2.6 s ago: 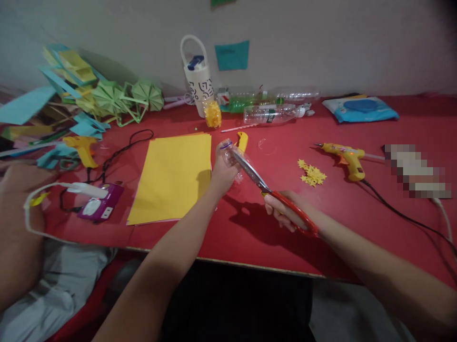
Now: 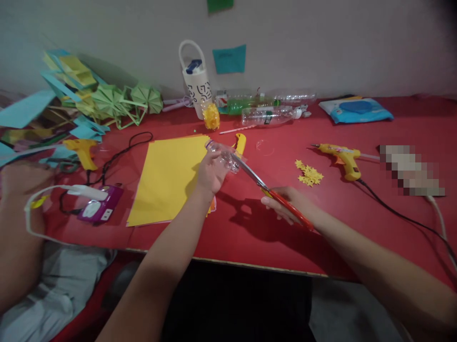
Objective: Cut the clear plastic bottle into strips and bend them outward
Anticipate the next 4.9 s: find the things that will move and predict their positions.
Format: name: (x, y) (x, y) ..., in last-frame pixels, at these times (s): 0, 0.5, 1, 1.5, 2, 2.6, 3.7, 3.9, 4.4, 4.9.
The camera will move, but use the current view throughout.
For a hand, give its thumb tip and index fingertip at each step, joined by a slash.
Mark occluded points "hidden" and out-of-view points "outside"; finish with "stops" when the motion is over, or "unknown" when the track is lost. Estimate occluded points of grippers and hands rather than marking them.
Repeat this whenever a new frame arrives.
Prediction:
left hand: (221, 149)/(222, 150) (211, 150)/(211, 147) (220, 152)/(217, 148) (223, 149)/(217, 151) (224, 148)/(217, 151) (225, 149)/(216, 150) (231, 150)/(219, 149) (230, 151)/(218, 148) (237, 153)/(224, 149) (235, 153)/(220, 147)

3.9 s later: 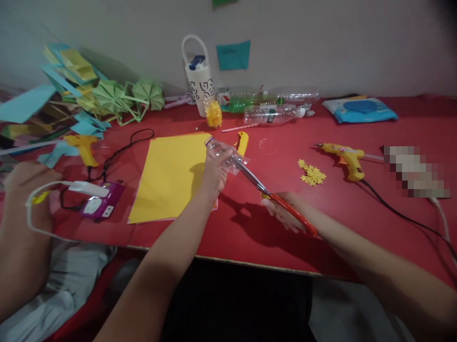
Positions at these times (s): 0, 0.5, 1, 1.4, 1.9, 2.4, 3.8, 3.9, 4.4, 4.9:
clear plastic bottle top: (224, 154) (226, 155) (225, 155) (228, 155) (228, 155) (230, 157) stops
left hand: (233, 149)/(221, 146) (240, 151)/(227, 147) (238, 151)/(223, 145) (240, 154)/(226, 145) (240, 154)/(226, 145) (247, 157)/(232, 148) (250, 160)/(233, 148) (250, 160)/(233, 148) (249, 162)/(233, 148) (251, 165)/(235, 149)

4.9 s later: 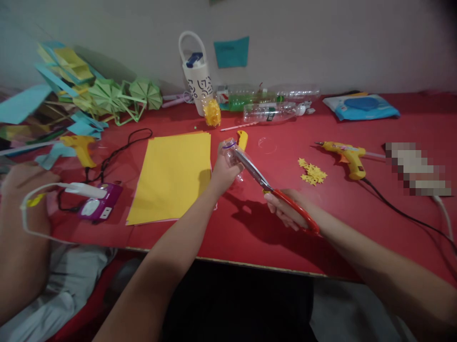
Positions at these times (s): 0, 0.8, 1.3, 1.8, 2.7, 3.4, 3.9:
clear plastic bottle top: (231, 157) (231, 157) (224, 152) (231, 158) (213, 152) stops
left hand: (250, 165)/(234, 149) (251, 166)/(234, 150) (232, 154)/(223, 138) (230, 156)/(232, 143) (215, 145)/(211, 144) stops
right hand: (254, 194)/(274, 210) (254, 195)/(275, 209) (258, 196)/(275, 207) (258, 193)/(277, 201) (262, 202)/(276, 213) (259, 210)/(273, 218) (259, 210)/(274, 217)

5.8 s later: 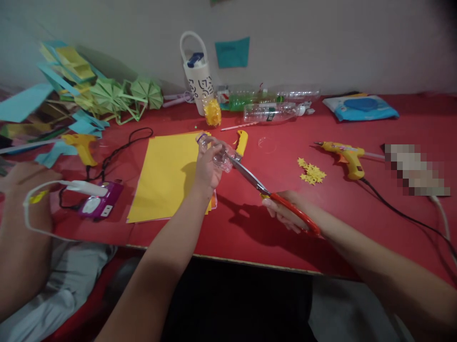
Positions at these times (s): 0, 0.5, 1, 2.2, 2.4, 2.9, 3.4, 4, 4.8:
clear plastic bottle top: (216, 151) (219, 152) (220, 152) (228, 155) stops
left hand: (222, 143)/(212, 142) (230, 146)/(220, 142) (229, 145)/(218, 142) (243, 152)/(230, 145) (244, 153)/(231, 145) (243, 153)/(232, 147) (246, 158)/(231, 145) stops

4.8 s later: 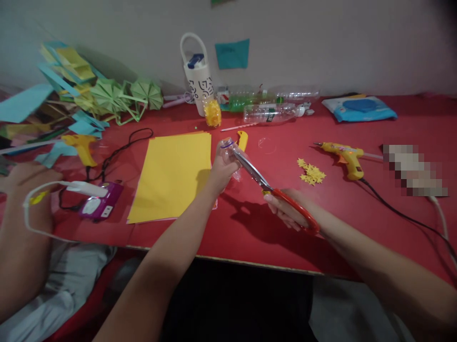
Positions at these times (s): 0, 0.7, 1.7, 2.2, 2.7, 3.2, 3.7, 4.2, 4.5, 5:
clear plastic bottle top: (230, 156) (233, 156) (218, 149) (220, 149) (220, 150) (218, 153) stops
left hand: (249, 160)/(233, 147) (235, 145)/(237, 143) (210, 139)/(214, 139) (221, 150)/(217, 131) (226, 149)/(218, 137) (221, 146)/(216, 145) (222, 144)/(213, 146) (222, 144)/(213, 146) stops
right hand: (254, 196)/(276, 210) (255, 195)/(273, 207) (259, 202)/(276, 209) (261, 193)/(273, 207) (261, 196)/(271, 209) (256, 205)/(272, 215) (256, 209)/(272, 218) (255, 209)/(272, 217) (255, 210)/(271, 218) (254, 203)/(271, 216)

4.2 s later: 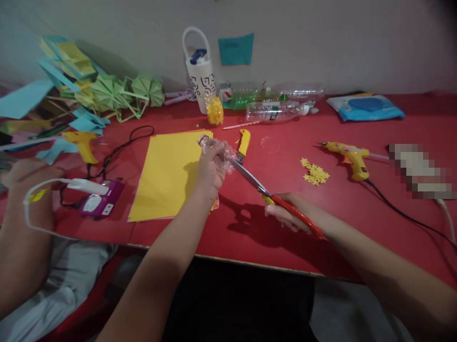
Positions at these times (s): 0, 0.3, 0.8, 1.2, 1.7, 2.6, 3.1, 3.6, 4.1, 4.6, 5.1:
clear plastic bottle top: (218, 153) (218, 153) (219, 152) (218, 151) (220, 152) (222, 152) (227, 153) (226, 152) (230, 154) stops
left hand: (224, 143)/(215, 144) (225, 142)/(215, 144) (225, 143)/(215, 141) (227, 144)/(214, 140) (230, 147)/(217, 142) (235, 149)/(223, 143) (243, 152)/(228, 142) (243, 152)/(227, 142) (249, 153)/(231, 144) (252, 156)/(233, 145) (255, 157)/(235, 145)
right hand: (257, 210)/(274, 217) (258, 211)/(273, 218) (256, 203)/(273, 216) (257, 203)/(273, 216) (255, 206)/(276, 216) (253, 206)/(276, 215) (257, 201)/(275, 214) stops

